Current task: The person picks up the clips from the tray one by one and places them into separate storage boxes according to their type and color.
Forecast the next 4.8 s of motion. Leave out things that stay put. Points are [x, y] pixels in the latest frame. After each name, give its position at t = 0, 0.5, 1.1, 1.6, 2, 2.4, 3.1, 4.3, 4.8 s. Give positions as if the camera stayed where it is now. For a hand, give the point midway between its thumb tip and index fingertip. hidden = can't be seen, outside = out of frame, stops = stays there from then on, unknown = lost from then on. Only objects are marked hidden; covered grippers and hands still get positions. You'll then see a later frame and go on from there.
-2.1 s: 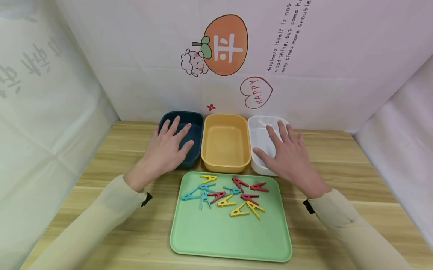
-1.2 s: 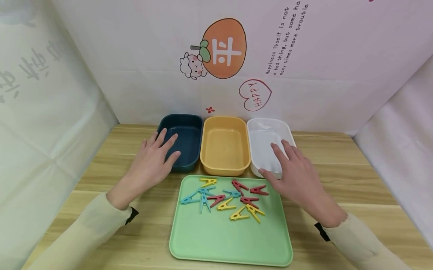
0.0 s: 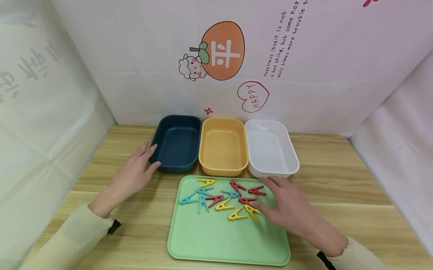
yellow clip: [252, 211] [252, 211] [252, 211] [255, 213] [256, 212] [257, 212] [259, 213] [256, 203] [254, 193]
left hand: [162, 154] [158, 154] [156, 156] [157, 159] stops
right hand: [262, 191] [259, 208] [260, 217] [265, 219] [268, 216] [269, 214] [270, 215] [267, 204] [266, 195]

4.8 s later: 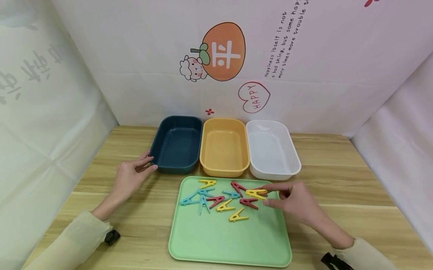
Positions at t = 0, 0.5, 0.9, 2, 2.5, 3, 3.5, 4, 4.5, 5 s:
yellow clip: [255, 194] [253, 182] [250, 171] [214, 145] [199, 137] [185, 132] [176, 132] [175, 135] [172, 138] [172, 137]
right hand: [267, 196] [266, 185] [262, 173] [225, 146] [209, 137] [195, 132] [186, 132] [183, 134] [180, 138] [179, 137]

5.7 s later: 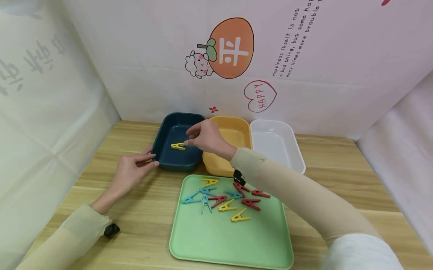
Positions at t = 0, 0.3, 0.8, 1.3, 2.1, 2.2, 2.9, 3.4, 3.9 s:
right hand: [189, 139] [197, 147] [223, 169] [251, 185] [262, 204] [263, 205] [262, 202] [260, 206] [265, 209]

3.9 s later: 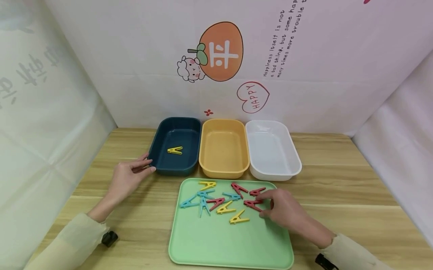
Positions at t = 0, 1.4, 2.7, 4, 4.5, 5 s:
red clip: [252, 205] [256, 205] [259, 207] [259, 194] [257, 183] [254, 174]
right hand: [262, 209] [267, 207] [269, 208] [271, 197] [270, 185] [267, 176]

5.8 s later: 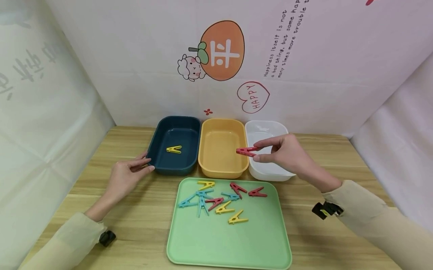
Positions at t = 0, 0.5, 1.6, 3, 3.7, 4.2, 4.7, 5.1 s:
red clip: [246, 151] [237, 141] [223, 134] [217, 139] [215, 150] stops
right hand: [258, 154] [248, 142] [233, 134] [226, 140] [227, 138] [238, 144] [241, 164] [246, 175]

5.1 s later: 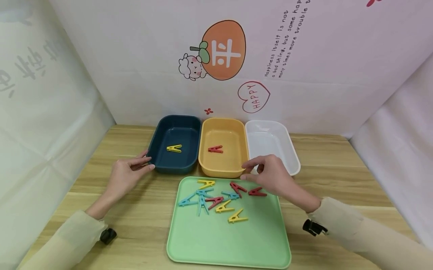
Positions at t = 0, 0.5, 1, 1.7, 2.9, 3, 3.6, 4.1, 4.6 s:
yellow clip: [237, 218] [237, 218] [237, 218] [237, 218] [243, 215] [246, 214] [249, 213] stops
right hand: [246, 174] [251, 185] [255, 194] [250, 209] [251, 217] [253, 216] [258, 214] stops

